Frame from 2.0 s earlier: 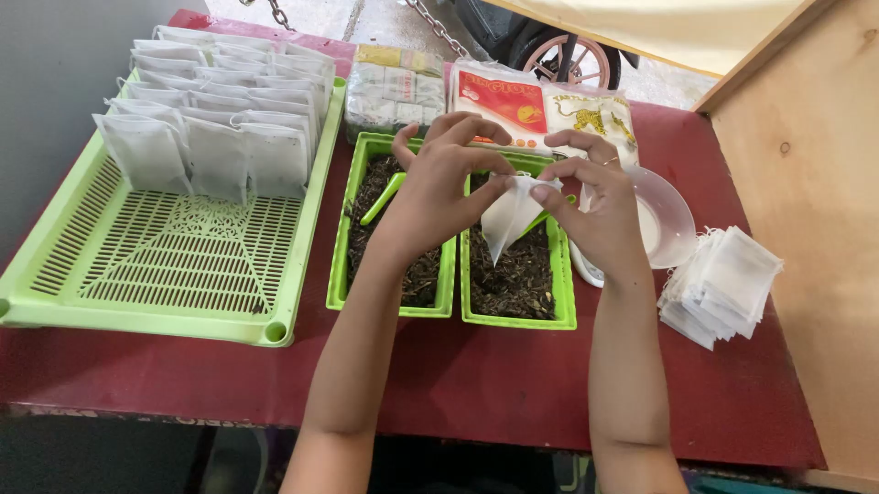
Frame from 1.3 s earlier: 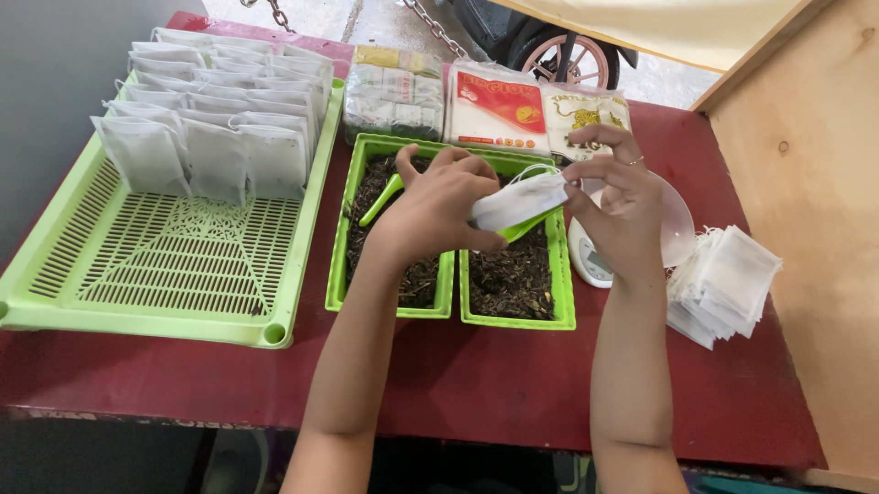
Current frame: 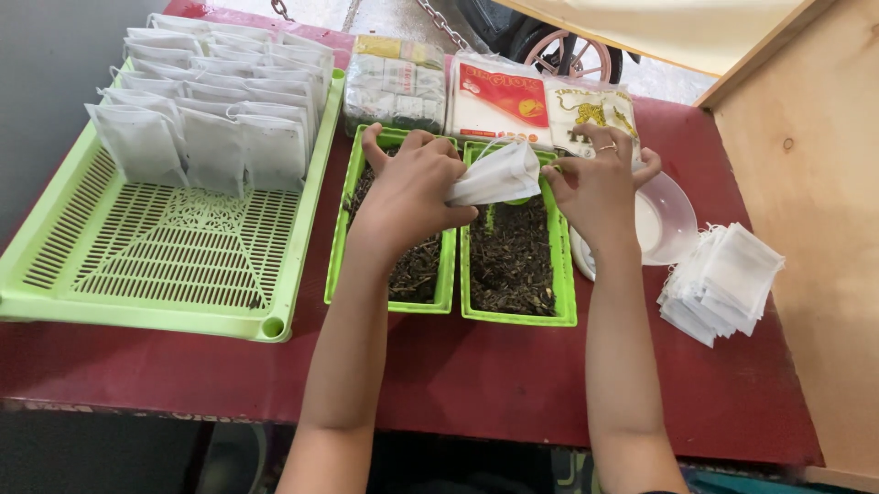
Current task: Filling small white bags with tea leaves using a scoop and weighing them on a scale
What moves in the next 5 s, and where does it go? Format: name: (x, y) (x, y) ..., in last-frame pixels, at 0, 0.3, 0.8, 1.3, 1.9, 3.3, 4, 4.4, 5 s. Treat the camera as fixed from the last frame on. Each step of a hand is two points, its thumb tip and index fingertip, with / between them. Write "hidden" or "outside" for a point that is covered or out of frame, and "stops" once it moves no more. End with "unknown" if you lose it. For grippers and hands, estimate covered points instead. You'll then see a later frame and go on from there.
small white drawstring bag: (496, 176) (497, 176) (494, 180) (470, 190) (498, 196) (498, 165) (526, 166) (534, 159) (547, 158)
green plastic scoop: (527, 198) (510, 204) (528, 213) (564, 188) (569, 170) (514, 223) stops
left hand: (475, 212)/(454, 194) (475, 212)/(453, 195) (466, 213)/(450, 196) (434, 213)/(421, 211) (479, 234)/(451, 229) (485, 201)/(456, 189) (513, 221)/(480, 200) (522, 211)/(509, 185) (512, 201)/(513, 188)
right hand: (549, 173)/(557, 171) (541, 184)/(541, 184) (550, 193)/(551, 191) (615, 165)/(617, 170) (625, 164)/(614, 159) (517, 202)/(528, 178) (559, 166)/(556, 168) (521, 193)/(526, 180) (537, 174)/(547, 146)

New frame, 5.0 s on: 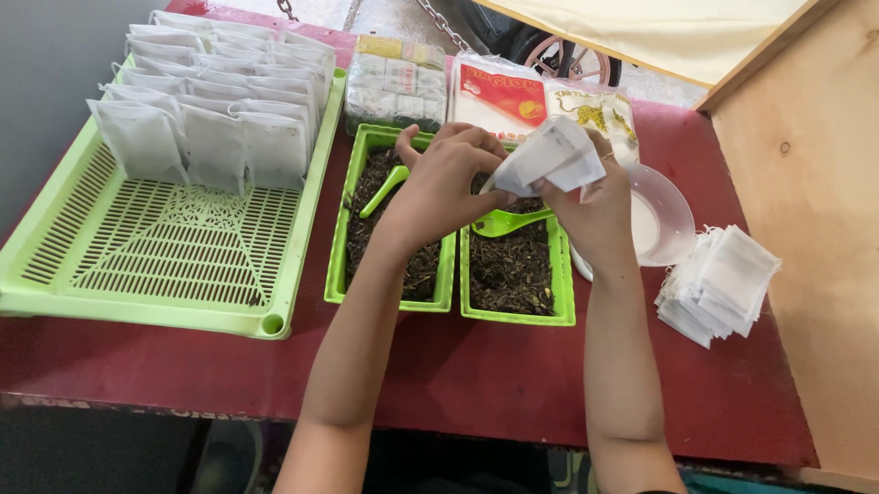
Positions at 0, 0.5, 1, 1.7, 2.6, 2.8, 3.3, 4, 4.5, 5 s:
small white drawstring bag: (547, 158) (529, 170) (533, 166) (547, 127) (542, 143) (548, 153) (540, 164) (510, 164) (517, 153) (601, 152)
left hand: (512, 201)/(514, 187) (509, 183)/(511, 176) (520, 216)/(509, 191) (523, 184)/(508, 178) (518, 196)/(507, 175) (522, 205)/(513, 179) (521, 186)/(508, 178) (477, 162)/(477, 163) (487, 150)/(487, 153) (570, 137)/(569, 145)
right hand: (537, 174)/(547, 146) (550, 161)/(535, 164) (566, 164)/(554, 155) (524, 189)/(527, 158) (529, 185)/(532, 154) (527, 182)/(530, 152) (518, 189)/(522, 160) (541, 159)/(537, 163) (546, 150)/(550, 155) (636, 156)/(633, 153)

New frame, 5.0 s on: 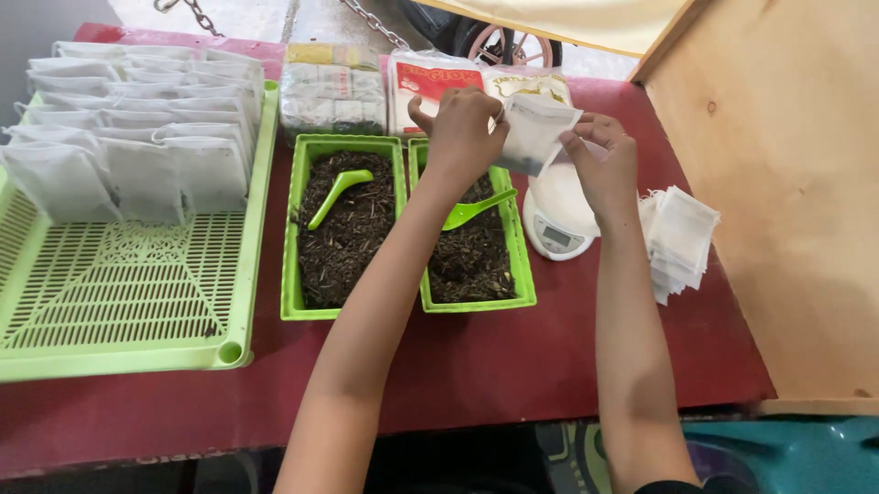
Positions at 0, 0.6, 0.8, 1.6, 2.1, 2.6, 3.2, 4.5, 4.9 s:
small white drawstring bag: (533, 134) (595, 151) (596, 159) (591, 156) (591, 156) (593, 156) (596, 142) (62, 172) (35, 204)
left hand: (501, 124)/(502, 131) (569, 142)/(569, 148) (566, 147)/(566, 152) (537, 132)/(534, 122) (563, 136)/(558, 128) (577, 138)/(577, 137) (573, 126)/(571, 128) (18, 151)/(16, 151) outside
right hand: (566, 134)/(563, 132) (624, 156)/(628, 154) (623, 160)/(627, 159) (662, 170)/(658, 164) (637, 166)/(633, 160) (617, 159)/(617, 153) (617, 142)/(617, 146) (112, 154)/(117, 150) (74, 189)/(79, 191)

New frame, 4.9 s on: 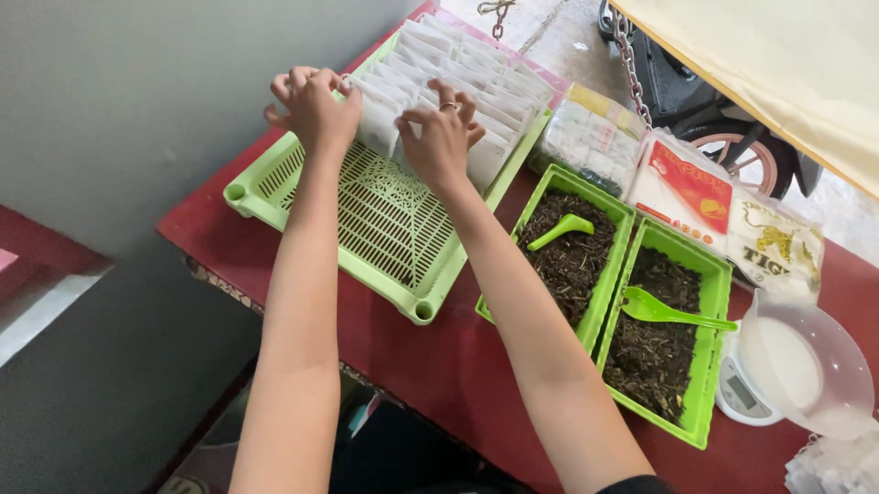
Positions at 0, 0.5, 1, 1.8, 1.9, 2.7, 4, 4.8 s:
small white drawstring bag: outside outside outside outside outside outside (756, 255) (794, 293)
left hand: (344, 92)/(345, 99) (355, 95)/(337, 67) (550, 120)/(553, 114) (863, 316)/(861, 313) outside outside/(877, 396) (748, 225)/(734, 219) (748, 257)/(734, 258)
right hand: (398, 122)/(397, 124) (424, 134)/(420, 118) (575, 150)/(571, 140) outside outside outside (774, 246)/(772, 244) (844, 267)/(779, 258)

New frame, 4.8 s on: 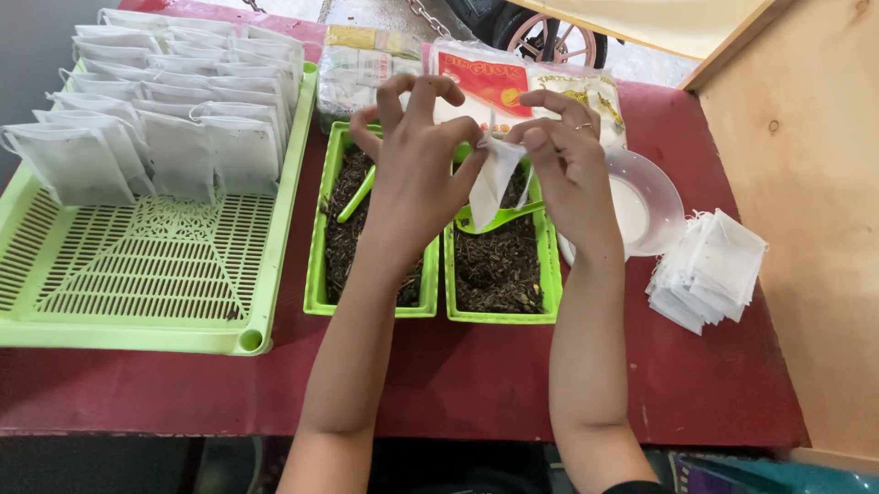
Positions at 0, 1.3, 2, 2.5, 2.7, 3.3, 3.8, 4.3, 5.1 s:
small white drawstring bag: (493, 178) (480, 161) (489, 146) (491, 130) (492, 144) (497, 162) (483, 163) (458, 155) (467, 159)
green plastic scoop: (503, 215) (503, 215) (503, 215) (503, 215) (503, 215) (503, 215) (503, 215) (497, 215) (492, 200)
left hand: (481, 151)/(470, 158) (475, 137)/(461, 143) (482, 145)/(471, 150) (470, 136)/(456, 145) (466, 141)/(452, 148) (487, 200)/(494, 174) (467, 192)/(467, 171) (424, 181)/(431, 167) (443, 181)/(433, 158)
right hand: (531, 131)/(503, 141) (511, 131)/(514, 130) (519, 124)/(518, 118) (514, 138)/(517, 132) (516, 144)/(525, 152) (531, 142)/(530, 128) (520, 151)/(518, 137) (532, 207)/(529, 202) (526, 168)/(529, 159)

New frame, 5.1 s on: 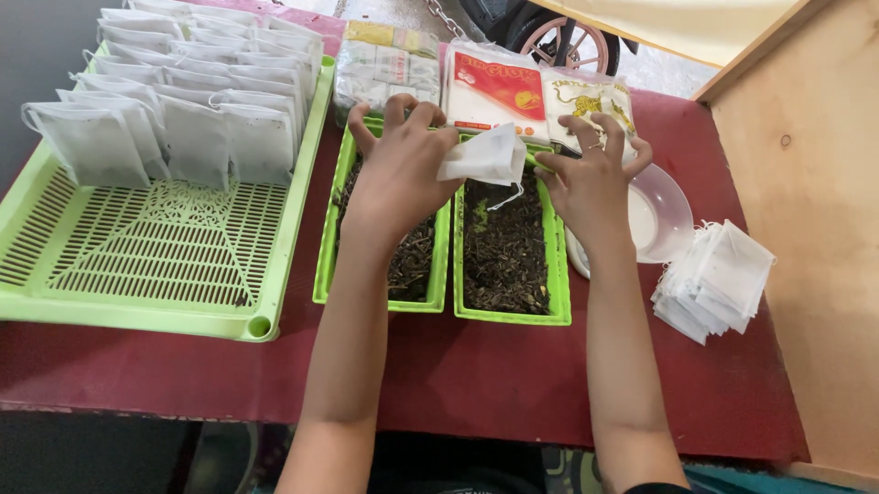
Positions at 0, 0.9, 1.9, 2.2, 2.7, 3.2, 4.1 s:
green plastic scoop: (505, 200) (522, 201) (511, 207) (523, 234) (500, 264) (514, 214) (517, 252)
right hand: (541, 170)/(543, 161) (551, 205)/(549, 198) (534, 199)/(529, 197) (555, 223)/(554, 216) (516, 253)/(518, 246) (541, 206)/(542, 200) (535, 237)/(538, 227)

